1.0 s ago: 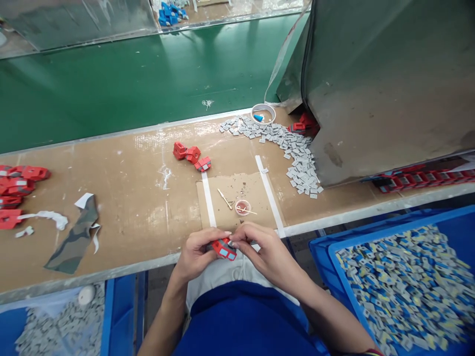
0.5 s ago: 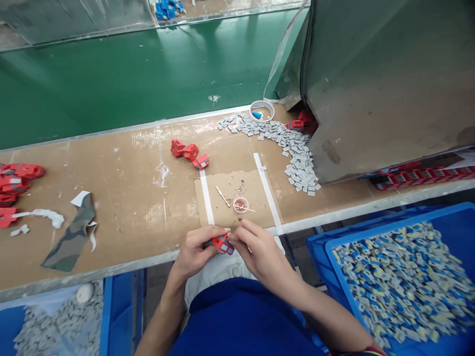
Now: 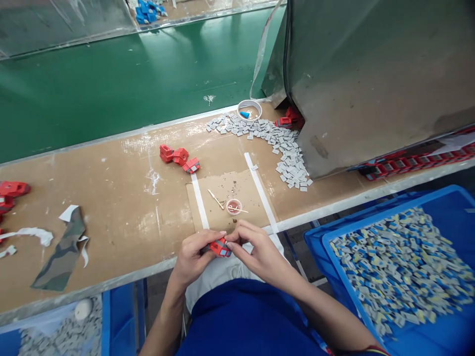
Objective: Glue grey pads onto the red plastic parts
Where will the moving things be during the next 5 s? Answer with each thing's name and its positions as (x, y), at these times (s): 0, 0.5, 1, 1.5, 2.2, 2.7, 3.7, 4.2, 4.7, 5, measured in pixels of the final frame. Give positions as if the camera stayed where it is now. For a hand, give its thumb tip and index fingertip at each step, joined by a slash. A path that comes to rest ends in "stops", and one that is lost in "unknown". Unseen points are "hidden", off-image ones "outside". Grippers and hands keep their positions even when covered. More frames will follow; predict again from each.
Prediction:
red plastic part: (220, 248) (224, 259) (219, 248) (221, 239) (219, 241) (219, 248) (262, 246) (373, 173) hidden hidden
small grey pad: (224, 243) (227, 254) (219, 254) (223, 239) (219, 246) (220, 248) hidden hidden hidden hidden
left hand: (222, 249)/(226, 235) (224, 258)/(231, 249) (218, 256)/(218, 242) (215, 246)/(216, 244) (217, 254)/(217, 233) (223, 253)/(228, 240) unknown
right hand: (228, 243)/(228, 251) (225, 253)/(236, 260) (223, 255)/(220, 242) (219, 248)/(217, 233) (223, 250)/(224, 235) (229, 250)/(228, 254) (270, 243)/(277, 251) (372, 174)/(365, 175) (359, 194)/(351, 193) (329, 200)/(326, 200)

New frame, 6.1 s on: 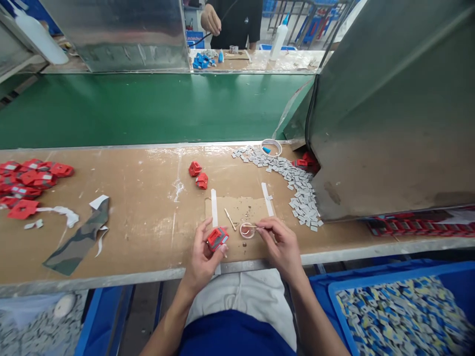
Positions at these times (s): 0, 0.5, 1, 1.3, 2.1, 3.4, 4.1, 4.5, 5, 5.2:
red plastic part: (217, 238) (224, 250) (230, 251) (231, 251) (228, 250) (227, 251) (230, 261) (229, 264) (229, 261) (232, 261)
thin glue applicator stick: (253, 227) (257, 230) (244, 245) (243, 245) (255, 231) stops
small grey pad: hidden hidden hidden hidden hidden (281, 229) (243, 260) (239, 257) stops
left hand: (224, 245)/(213, 222) (230, 254)/(229, 247) (232, 255)/(234, 245) (231, 254)/(235, 246) (230, 254)/(232, 246) (226, 253)/(228, 234) (231, 264)/(230, 250) stops
right hand: (258, 227)/(254, 229) (268, 228)/(267, 234) (249, 245)/(250, 251) (248, 246)/(249, 253) (262, 233)/(258, 235) (284, 230)/(275, 231) (244, 257)/(241, 263) (243, 254)/(240, 261) (241, 254)/(239, 261) (243, 256)/(241, 269)

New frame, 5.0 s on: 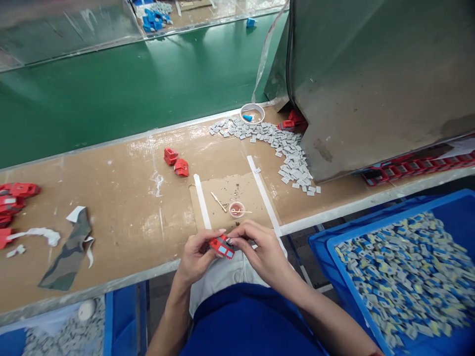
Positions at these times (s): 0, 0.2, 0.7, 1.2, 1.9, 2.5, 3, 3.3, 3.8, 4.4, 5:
red plastic part: (222, 246) (224, 246) (225, 246) (226, 246) (230, 250) (228, 251) (229, 242) stops
small grey pad: (227, 240) (229, 240) (230, 241) (232, 242) (234, 246) (230, 254) (234, 242) stops
left hand: (223, 250)/(223, 235) (224, 249)/(224, 236) (225, 247)/(228, 235) (227, 248)/(231, 237) (231, 252)/(239, 242) (228, 252)/(232, 249) (226, 254)/(228, 242) (224, 249)/(225, 245) (225, 247)/(226, 243) (225, 249)/(225, 253) (224, 249)/(226, 247)
right hand: (231, 237)/(230, 245) (233, 239)/(234, 252) (236, 243)/(229, 246) (238, 244)/(237, 253) (237, 245)/(238, 251) (237, 249)/(235, 245) (231, 249)/(226, 231) (230, 248)/(220, 234) (232, 246)/(222, 232) (233, 249)/(222, 237) (229, 249)/(222, 236)

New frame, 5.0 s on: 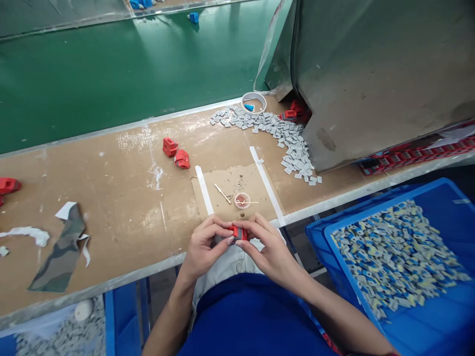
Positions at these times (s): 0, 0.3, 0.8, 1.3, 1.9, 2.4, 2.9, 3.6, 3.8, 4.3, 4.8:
small grey pad: (240, 233) (238, 233) (237, 232) (238, 235) (227, 232) (231, 236) (233, 234) (222, 232) (223, 232) (230, 236) (235, 239)
left hand: (232, 239)/(234, 237) (231, 238)/(232, 237) (229, 237)/(231, 236) (229, 239)/(230, 240) (231, 243)/(230, 220) (233, 243)/(238, 227) (235, 243)/(239, 227) (228, 243)/(230, 221) (229, 242)/(229, 221) (235, 245)/(236, 227) (233, 242)/(233, 226)
right hand: (237, 239)/(230, 226) (235, 239)/(227, 226) (234, 238)/(228, 226) (235, 240)/(228, 229) (242, 237)/(237, 229) (241, 238)/(238, 240) (243, 235)/(244, 244) (237, 240)/(233, 234) (239, 239)/(234, 232) (240, 241)/(239, 245) (245, 236)/(240, 242)

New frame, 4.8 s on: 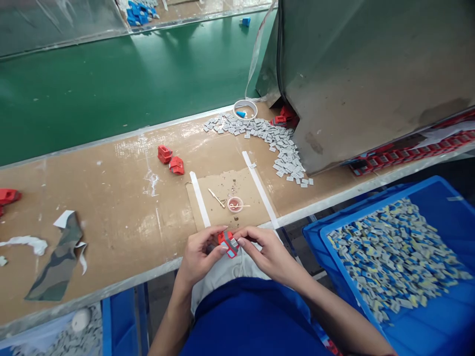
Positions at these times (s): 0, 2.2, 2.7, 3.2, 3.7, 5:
red plastic part: (177, 165) (177, 165) (173, 176) (168, 189) (162, 204) (208, 231)
right hand: (237, 239)/(233, 246) (407, 175)/(398, 171) unknown

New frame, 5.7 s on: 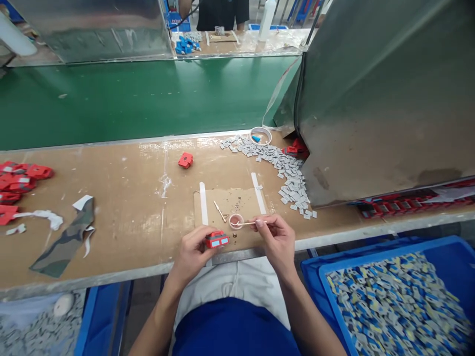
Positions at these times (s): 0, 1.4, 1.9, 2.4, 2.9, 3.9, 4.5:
red plastic part: (217, 240) (215, 241) (217, 239) (216, 241) (215, 243) (221, 253) (222, 253)
small grey pad: hidden hidden (304, 212) (290, 217) (281, 223) (225, 247) (226, 248)
left hand: (220, 243)/(221, 237) (219, 243)/(220, 238) (219, 243)/(220, 237) (217, 243)/(221, 226) (216, 246)/(221, 229) (221, 256)/(223, 241) (222, 255)/(224, 244)
right hand: (256, 220)/(256, 225) (242, 225)/(240, 217) (307, 217)/(300, 213) (293, 223)/(284, 215) (282, 225)/(279, 227) (231, 246)/(223, 248) (232, 245)/(226, 251)

